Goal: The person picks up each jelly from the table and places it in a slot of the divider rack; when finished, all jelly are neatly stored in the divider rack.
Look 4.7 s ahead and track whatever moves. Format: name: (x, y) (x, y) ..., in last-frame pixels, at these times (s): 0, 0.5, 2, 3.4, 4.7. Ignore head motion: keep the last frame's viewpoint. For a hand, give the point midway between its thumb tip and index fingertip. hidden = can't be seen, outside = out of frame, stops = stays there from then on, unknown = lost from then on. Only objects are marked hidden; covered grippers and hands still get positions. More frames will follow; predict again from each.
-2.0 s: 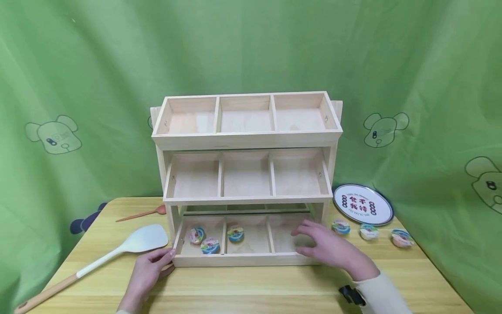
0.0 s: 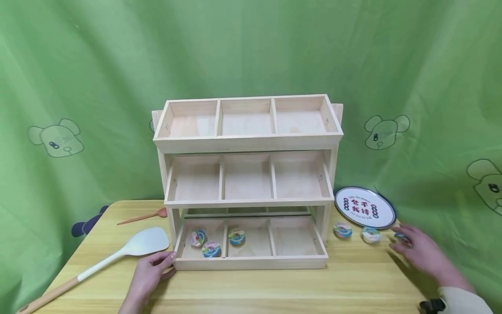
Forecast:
colorful jelly cup: (402, 239) (402, 238) (387, 248) (353, 250) (309, 249)
right hand: (401, 234) (404, 235) (387, 247) (352, 249) (310, 247)

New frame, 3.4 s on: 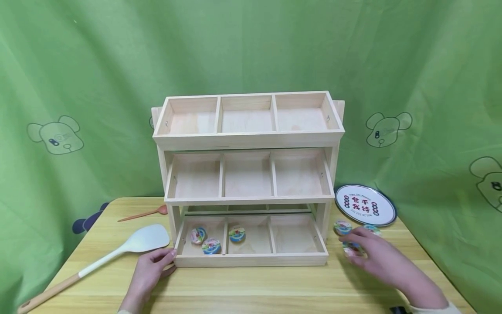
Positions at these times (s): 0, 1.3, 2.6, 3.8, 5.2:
colorful jelly cup: (354, 249) (310, 247) (272, 239) (256, 242) (255, 240)
right hand: (352, 247) (310, 245) (276, 238) (262, 242) (289, 236)

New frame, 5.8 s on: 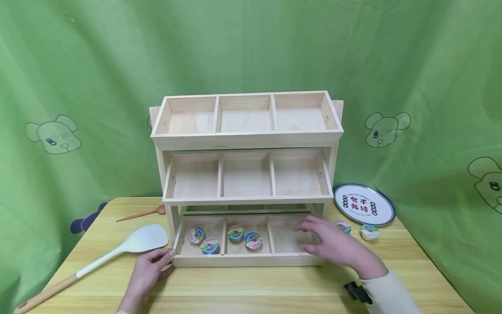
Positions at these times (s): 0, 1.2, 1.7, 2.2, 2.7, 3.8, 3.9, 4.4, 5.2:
colorful jelly cup: (369, 232) (369, 232) (369, 232) (370, 232) (371, 233) (366, 243) (366, 244) (363, 247) (350, 246)
right hand: (307, 236) (361, 228) (370, 228) (372, 229) (373, 232) (369, 241) (367, 242) (364, 246) (348, 243)

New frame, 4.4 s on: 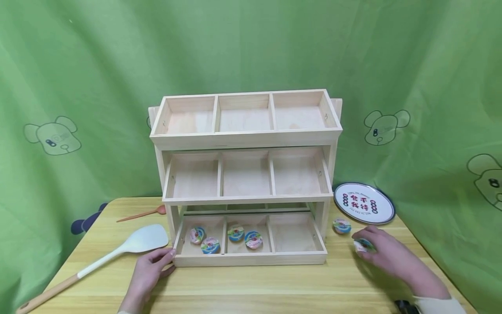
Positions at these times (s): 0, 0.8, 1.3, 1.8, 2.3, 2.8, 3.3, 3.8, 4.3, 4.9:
colorful jelly cup: (363, 245) (350, 244) (330, 241) (311, 239) (296, 234) (286, 230) (282, 229) stops
right hand: (364, 245) (348, 241) (332, 240) (313, 240) (298, 233) (290, 230) (288, 228) (287, 230) (289, 230) (302, 233)

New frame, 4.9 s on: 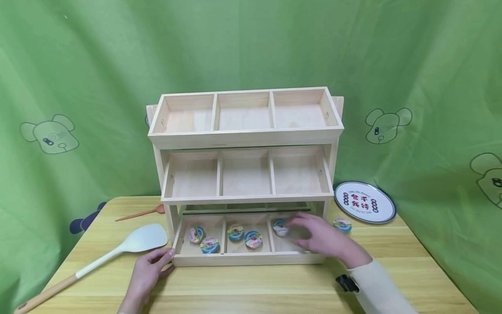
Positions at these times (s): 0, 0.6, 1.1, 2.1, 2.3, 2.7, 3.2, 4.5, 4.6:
colorful jelly cup: (343, 225) (343, 225) (343, 225) (343, 225) (343, 225) (342, 226) (343, 226) (352, 241) (353, 242)
right hand: (302, 233) (317, 233) (335, 234) (350, 225) (347, 225) (345, 223) (345, 224) (354, 239) (354, 240)

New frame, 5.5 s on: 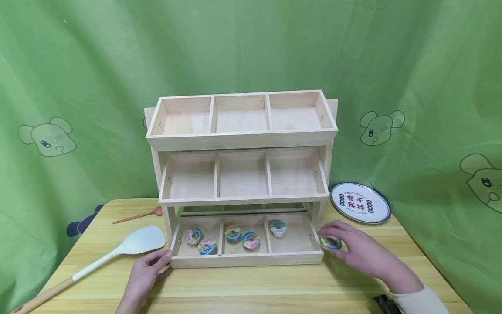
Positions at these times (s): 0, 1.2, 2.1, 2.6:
colorful jelly cup: (331, 242) (307, 239) (299, 238) (297, 240)
right hand: (334, 240) (312, 239) (306, 237) (303, 238)

